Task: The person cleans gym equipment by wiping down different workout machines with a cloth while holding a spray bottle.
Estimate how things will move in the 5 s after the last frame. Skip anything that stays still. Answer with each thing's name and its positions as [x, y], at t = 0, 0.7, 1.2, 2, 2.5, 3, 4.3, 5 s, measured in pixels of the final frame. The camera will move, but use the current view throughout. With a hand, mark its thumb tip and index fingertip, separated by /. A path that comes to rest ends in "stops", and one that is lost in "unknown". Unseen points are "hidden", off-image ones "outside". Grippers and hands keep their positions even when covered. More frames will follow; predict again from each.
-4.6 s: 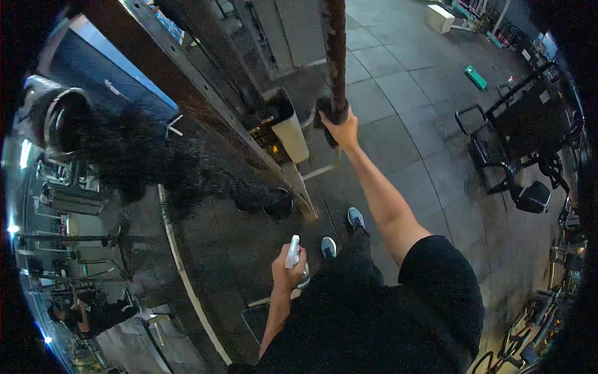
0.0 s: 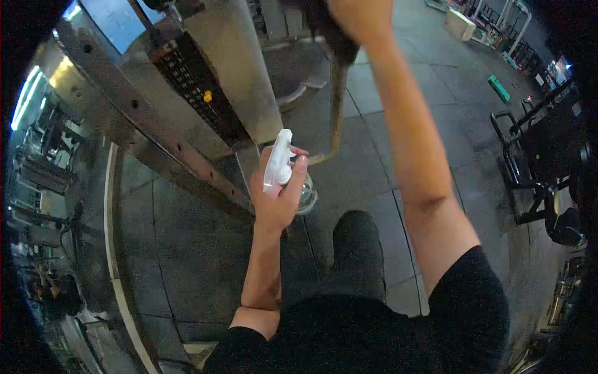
clear spray bottle with white trigger: [290, 180] [312, 79] [279, 206] [282, 238] [278, 237] [275, 236] [270, 239] [269, 224]
dark cleaning cloth: [338, 33] [327, 118] [318, 2] [319, 114] [318, 107] [316, 97] [324, 98] [327, 124]
left hand: [307, 146]/[303, 140] [325, 59]/[316, 54] [283, 184]/[279, 184] [284, 227]/[282, 225] unknown
right hand: outside [314, 104]/[325, 97] outside [315, 106]/[327, 103] unknown

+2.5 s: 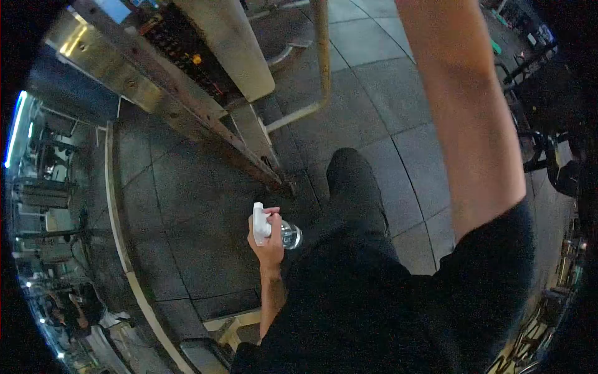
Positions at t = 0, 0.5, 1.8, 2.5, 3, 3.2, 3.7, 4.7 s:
clear spray bottle with white trigger: [285, 224] [281, 223] [278, 222] [274, 206] [271, 187] [265, 200] [195, 221] [142, 229]
dark cleaning cloth: [312, 62] [307, 49] [319, 52] [327, 82] [341, 146] [339, 140] [299, 141] [201, 142]

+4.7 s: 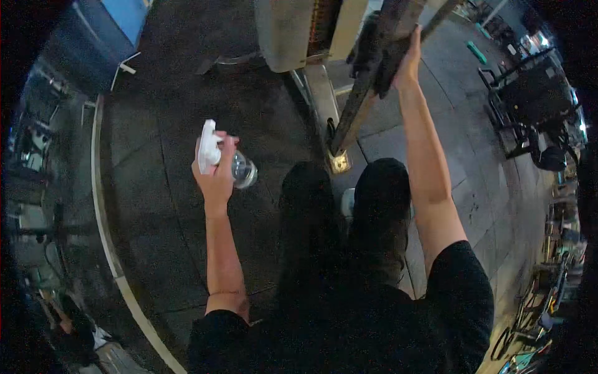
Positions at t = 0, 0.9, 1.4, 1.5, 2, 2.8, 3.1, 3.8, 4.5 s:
clear spray bottle with white trigger: [225, 159] [252, 104] [271, 96] [285, 103] [304, 137] [267, 112] [258, 114] [268, 114] [269, 116]
dark cleaning cloth: [376, 54] [401, 85] [420, 91] [417, 92] [415, 106] [311, 103] [316, 99] [324, 95] [322, 110]
left hand: [227, 140]/[224, 133] [266, 91]/[259, 90] [281, 91]/[280, 87] [295, 98]/[292, 94] [313, 128]/[307, 124] [276, 104]/[273, 97] [266, 107]/[264, 99] [276, 109]/[274, 103] [277, 110]/[276, 106]
right hand: [415, 28]/[391, 23] [442, 93]/[427, 80] [459, 103]/[443, 82] [463, 108]/[449, 88] [443, 83]/[443, 70] [300, 103]/[325, 99] [319, 86]/[337, 78] [326, 90]/[333, 78] [306, 106]/[332, 102]

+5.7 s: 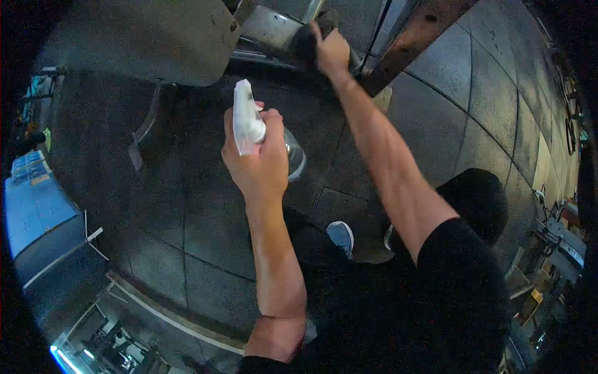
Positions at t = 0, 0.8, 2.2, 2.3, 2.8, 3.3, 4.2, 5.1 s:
clear spray bottle with white trigger: [266, 136] [252, 146] [275, 146] [269, 149] [268, 159] [207, 227] [253, 133] [251, 104]
dark cleaning cloth: [312, 42] [319, 49] [326, 57] [322, 53] [331, 66] [264, 133] [330, 139] [352, 138]
left hand: [269, 114]/[258, 108] [254, 122]/[245, 115] [281, 122]/[272, 115] [275, 126]/[265, 118] [270, 132]/[257, 124] [202, 209]/[178, 193] [262, 111]/[256, 91] [254, 82]/[246, 77]
right hand: [308, 30]/[334, 30] [293, 56]/[323, 40] [306, 73]/[330, 50] [302, 68]/[325, 50] [318, 87]/[332, 72] [257, 97]/[256, 100] [346, 110]/[331, 113] [380, 122]/[366, 117]

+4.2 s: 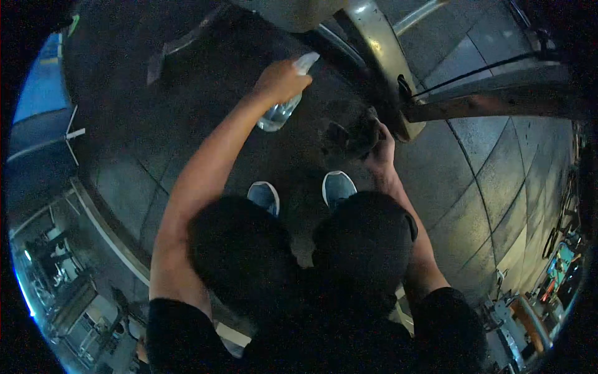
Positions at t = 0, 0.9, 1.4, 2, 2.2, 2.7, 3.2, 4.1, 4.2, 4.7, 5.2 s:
clear spray bottle with white trigger: [285, 96] [293, 70] [215, 108] [175, 161] [178, 162] [181, 165] [175, 161] stops
dark cleaning cloth: [351, 137] [370, 146] [360, 84] [330, 42] [315, 25] outside [344, 44] [306, 7] [336, 25] [354, 42] outside
left hand: [305, 81]/[308, 60] [307, 52]/[301, 44] [223, 96]/[220, 89] [172, 153]/[170, 148] [175, 155]/[174, 151] [177, 159]/[176, 156] [173, 153]/[170, 150] stops
right hand: [378, 119]/[364, 114] [402, 145]/[392, 134] [355, 79]/[365, 76] [328, 55]/[336, 38] [320, 41]/[316, 23] [284, 5]/outside [344, 56]/[344, 37] [298, 16]/[306, 2] [327, 32]/[334, 16] [344, 46]/[357, 31] [288, 1]/outside

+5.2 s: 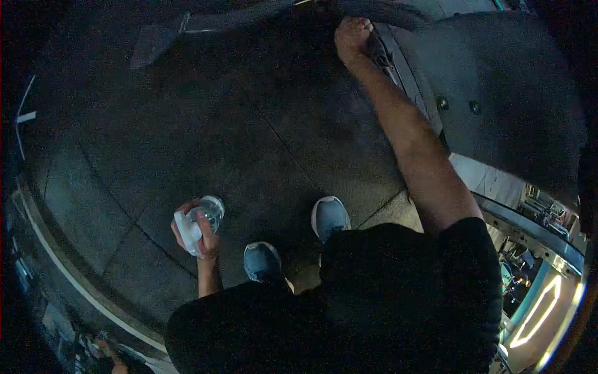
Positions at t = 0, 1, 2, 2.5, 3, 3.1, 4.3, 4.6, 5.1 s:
clear spray bottle with white trigger: [199, 222] [198, 224] [198, 225] [198, 212] [116, 223] [110, 259] hidden hidden hidden
dark cleaning cloth: [366, 39] [394, 52] [400, 85] [412, 134] [396, 164] [404, 165] hidden hidden hidden
left hand: [198, 215]/[187, 207] [197, 214]/[190, 206] [199, 214]/[189, 206] [197, 201]/[185, 193] [109, 198]/[98, 178] [93, 235]/[76, 210] unknown
right hand: [360, 39]/[361, 28] [387, 76]/[400, 60] [392, 87]/[394, 85] [410, 145]/[421, 133] [418, 160]/[414, 153] [431, 162]/[422, 158] unknown

